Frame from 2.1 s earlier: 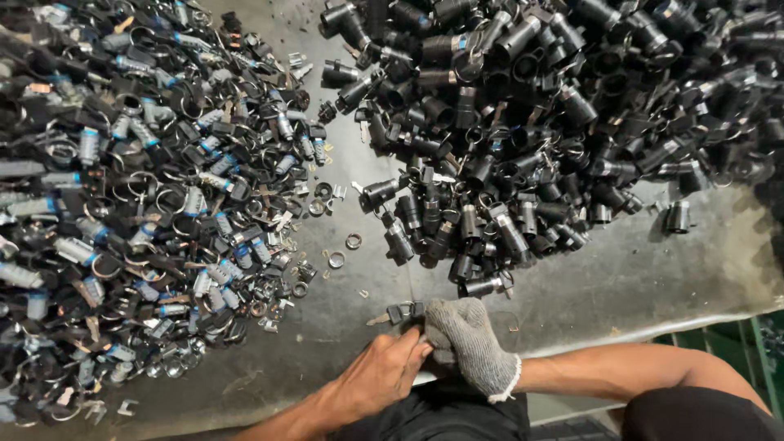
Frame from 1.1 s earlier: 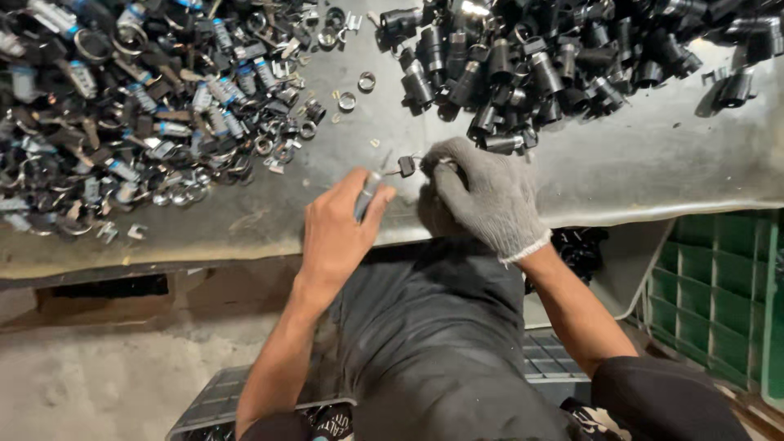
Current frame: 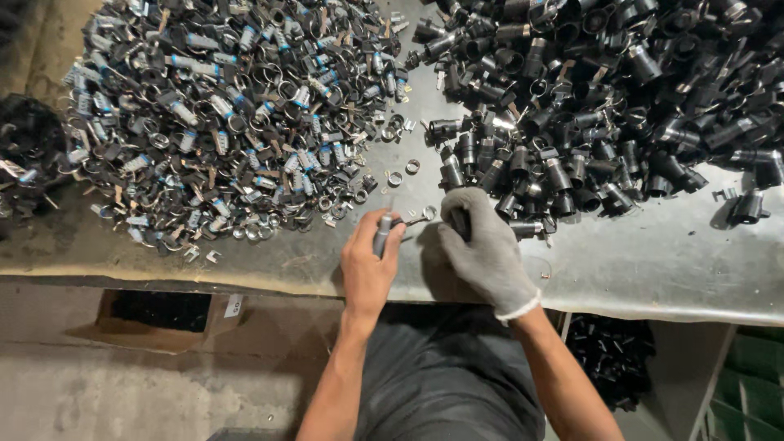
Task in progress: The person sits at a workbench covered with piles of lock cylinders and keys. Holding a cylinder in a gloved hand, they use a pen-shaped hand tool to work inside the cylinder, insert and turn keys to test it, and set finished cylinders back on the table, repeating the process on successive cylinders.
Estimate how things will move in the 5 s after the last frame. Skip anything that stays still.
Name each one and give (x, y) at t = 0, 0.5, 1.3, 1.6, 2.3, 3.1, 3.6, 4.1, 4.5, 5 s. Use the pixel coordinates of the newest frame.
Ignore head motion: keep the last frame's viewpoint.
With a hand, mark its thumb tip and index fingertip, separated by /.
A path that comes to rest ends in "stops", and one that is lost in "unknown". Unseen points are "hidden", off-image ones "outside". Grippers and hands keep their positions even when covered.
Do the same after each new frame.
pen-shaped gray hand tool: (383, 233) (427, 258) (432, 256) (434, 269) (412, 256) (420, 274) (430, 346) (459, 342) (456, 349) (475, 334)
black lock cylinder: (459, 220) (480, 259) (470, 258) (484, 255) (507, 250) (533, 324) (497, 363) (496, 370) (492, 368) hidden
pair of black-headed keys: (409, 223) (457, 248) (448, 255) (456, 259) hidden hidden hidden hidden hidden hidden
left hand: (402, 223)/(391, 213) (447, 252)/(441, 235) (447, 258)/(444, 245) (462, 264)/(451, 251) (416, 232)/(411, 213) (463, 363)/(417, 250) (482, 374)/(463, 334) (501, 348)/(486, 328) (502, 356)/(481, 333) (506, 351)/(484, 341)
right hand: (444, 226)/(450, 202) (473, 269)/(475, 229) (458, 268)/(466, 226) (494, 264)/(484, 237) (493, 262)/(498, 227) (509, 340)/(526, 284) (487, 380)/(479, 332) (481, 383)/(476, 343) (476, 383)/(470, 343) (451, 389)/(454, 372)

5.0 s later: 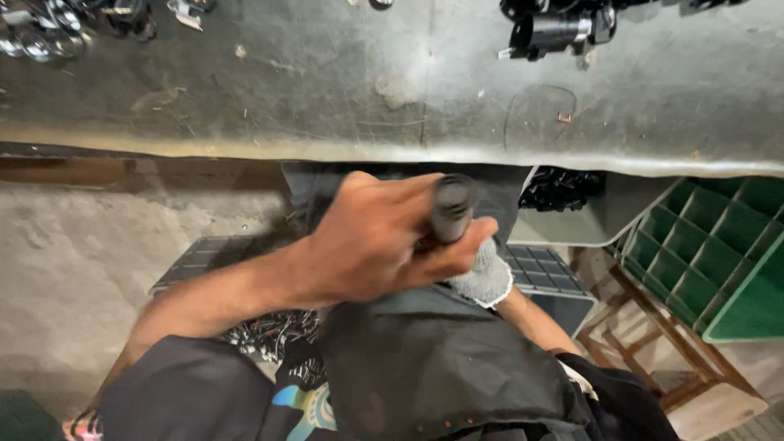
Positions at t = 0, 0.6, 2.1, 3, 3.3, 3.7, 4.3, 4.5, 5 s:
pen-shaped gray hand tool: (452, 208) (446, 268) (237, 187) (338, 8) outside outside (376, 154) (383, 152) (447, 151)
black lock cylinder: (548, 33) (548, 33) (548, 33) (548, 33) (532, 42) (513, 54) (541, 159) (530, 152) (535, 144)
pair of black-headed keys: (600, 27) (600, 27) (600, 27) (600, 27) (570, 54) (533, 88) (480, 135) (463, 150) (490, 150)
left hand: (494, 233)/(465, 220) (494, 260)/(467, 244) (265, 171)/(280, 167) (368, 3)/outside (381, 3)/outside outside (432, 193)/(426, 99) (437, 188)/(425, 124) (493, 158)/(489, 135)
right hand: (415, 222)/(419, 202) (431, 228)/(426, 207) outside (524, 169)/(546, 118) (500, 64)/(502, 2) (511, 87)/(538, 23) (523, 151)/(531, 106) (512, 182)/(541, 97) (564, 157)/(540, 100)

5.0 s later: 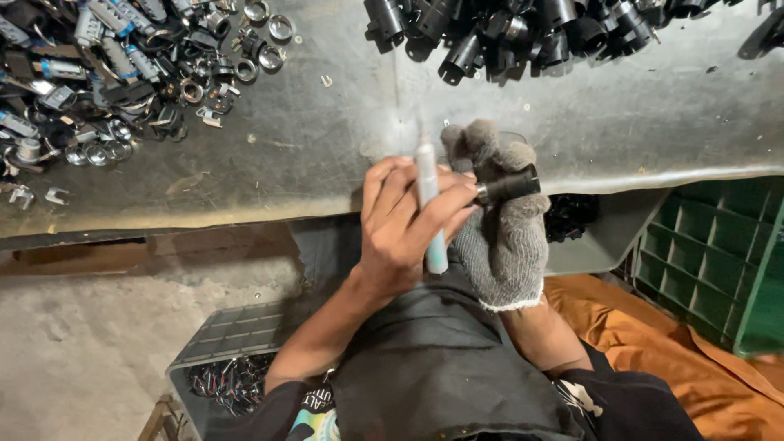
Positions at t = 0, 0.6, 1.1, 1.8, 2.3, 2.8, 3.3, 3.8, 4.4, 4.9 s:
pen-shaped gray hand tool: (430, 202) (397, 198) (380, 192) (365, 130) (362, 269) (410, 256) (426, 249) (416, 233) (411, 236) (435, 200)
black lock cylinder: (508, 186) (474, 176) (469, 182) (501, 164) (476, 196) (477, 190) (481, 181) (471, 162) (480, 155) hidden
pair of black-headed keys: (469, 196) (439, 190) (431, 200) (400, 135) (386, 103) stops
left hand: (472, 203)/(462, 185) (445, 195)/(431, 186) (440, 201)/(413, 185) (391, 157)/(380, 123) (340, 265)/(381, 219) (425, 245)/(422, 226) (438, 236)/(443, 221) (435, 216)/(443, 203) (438, 203)/(446, 192) (418, 222)/(439, 166)
right hand: (534, 194)/(507, 150) (491, 181)/(474, 152) (475, 184)/(462, 173) (549, 167)/(500, 146) (500, 173)/(484, 171) (495, 165)/(482, 168) (498, 159)/(478, 179) (471, 164)/(457, 169) (458, 159)/(460, 160) (482, 133)/(471, 149)

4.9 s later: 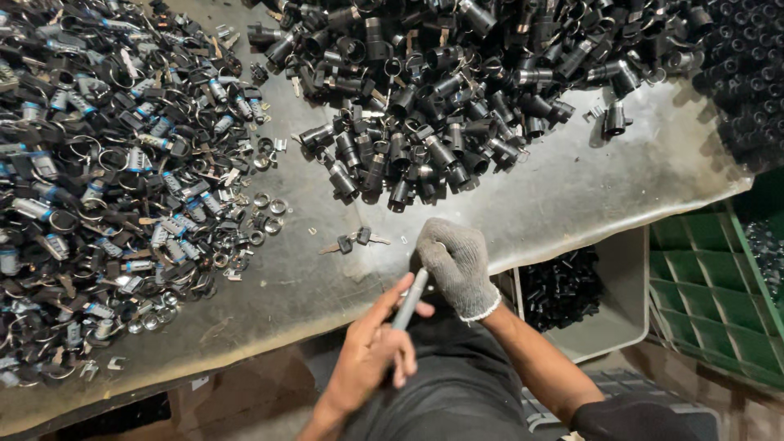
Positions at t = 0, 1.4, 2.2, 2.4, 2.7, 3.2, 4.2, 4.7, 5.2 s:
pen-shaped gray hand tool: (409, 303) (429, 272) (346, 284) (321, 273) (352, 227) (288, 285) (343, 319) (349, 324) (338, 315)
black lock cylinder: hidden hidden (426, 236) (401, 249) (407, 235) (382, 252) (392, 292) (406, 289) (422, 281)
pair of black-headed keys: (354, 239) (354, 239) (354, 239) (354, 239) (360, 238) (318, 268) (362, 298) (370, 306) hidden
small chrome ring cap: hidden hidden hidden (382, 244) (287, 233) stops
left hand: (400, 325)/(405, 276) (438, 276)/(433, 246) (349, 294)/(337, 261) (327, 287)/(308, 255) (362, 240)/(348, 222) (317, 269)/(302, 264) (352, 302)/(348, 290) (378, 309)/(366, 300) (345, 331)/(341, 295)
right hand: (425, 245)/(424, 258) (439, 209)/(439, 238) (424, 234)/(416, 237) (385, 248)/(394, 244) (395, 242)/(397, 233) (378, 266)/(373, 248) (385, 308)/(375, 281) (416, 303)/(406, 265) (433, 296)/(409, 259)

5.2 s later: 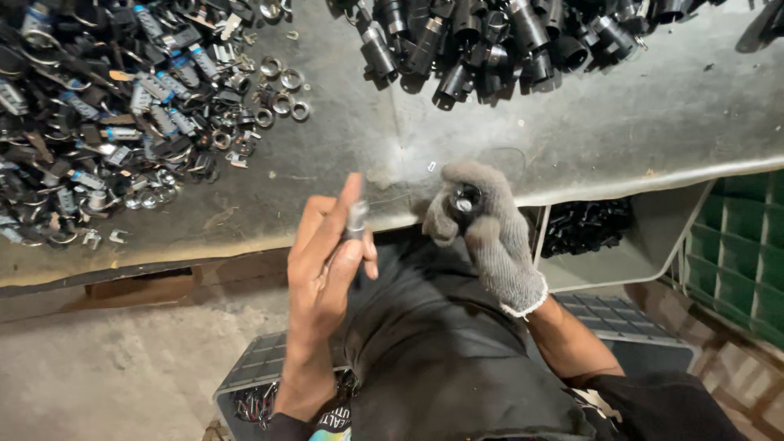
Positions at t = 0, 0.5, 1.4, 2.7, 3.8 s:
pen-shaped gray hand tool: (355, 223) (338, 285) (400, 302) (420, 296) (321, 403)
black lock cylinder: (463, 201) (482, 250) (480, 281) hidden (491, 310)
left hand: (361, 242)/(361, 200) (369, 279)/(364, 251) (451, 280)/(434, 276) (463, 284)/(435, 283) (429, 322)/(411, 308)
right hand: (474, 221)/(450, 170) (473, 264)/(459, 240) (464, 289)/(448, 259) (460, 298)/(447, 277) (473, 304)/(461, 285)

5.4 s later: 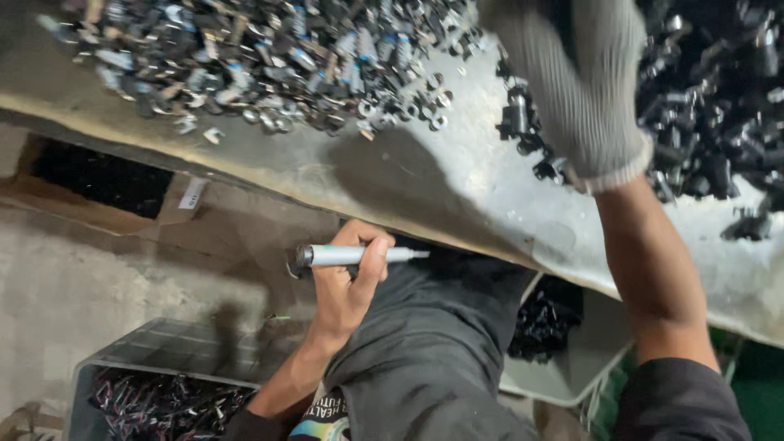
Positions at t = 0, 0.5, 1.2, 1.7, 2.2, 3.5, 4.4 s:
pen-shaped gray hand tool: (355, 255) (440, 226) (487, 247) (479, 285) (463, 253) (475, 220) (474, 306)
black lock cylinder: hidden (558, 316) (605, 338) hidden hidden hidden hidden
black lock cylinder: hidden hidden hidden hidden (620, 256) (562, 261) (540, 283)
pair of black-headed keys: hidden hidden hidden hidden (611, 231) (504, 187) (504, 187)
left hand: (383, 239)/(386, 243) (468, 232)/(475, 217) (513, 252)/(516, 242) (499, 292)/(510, 277) (504, 273)/(503, 253) (513, 260)/(510, 209) (482, 310)/(495, 290)
right hand: (525, 52)/(542, 22) (532, 310)/(562, 288) (589, 333)/(627, 330) (590, 195)/(629, 177) (613, 267)/(631, 244) (583, 274)/(564, 248) (551, 293)/(524, 274)

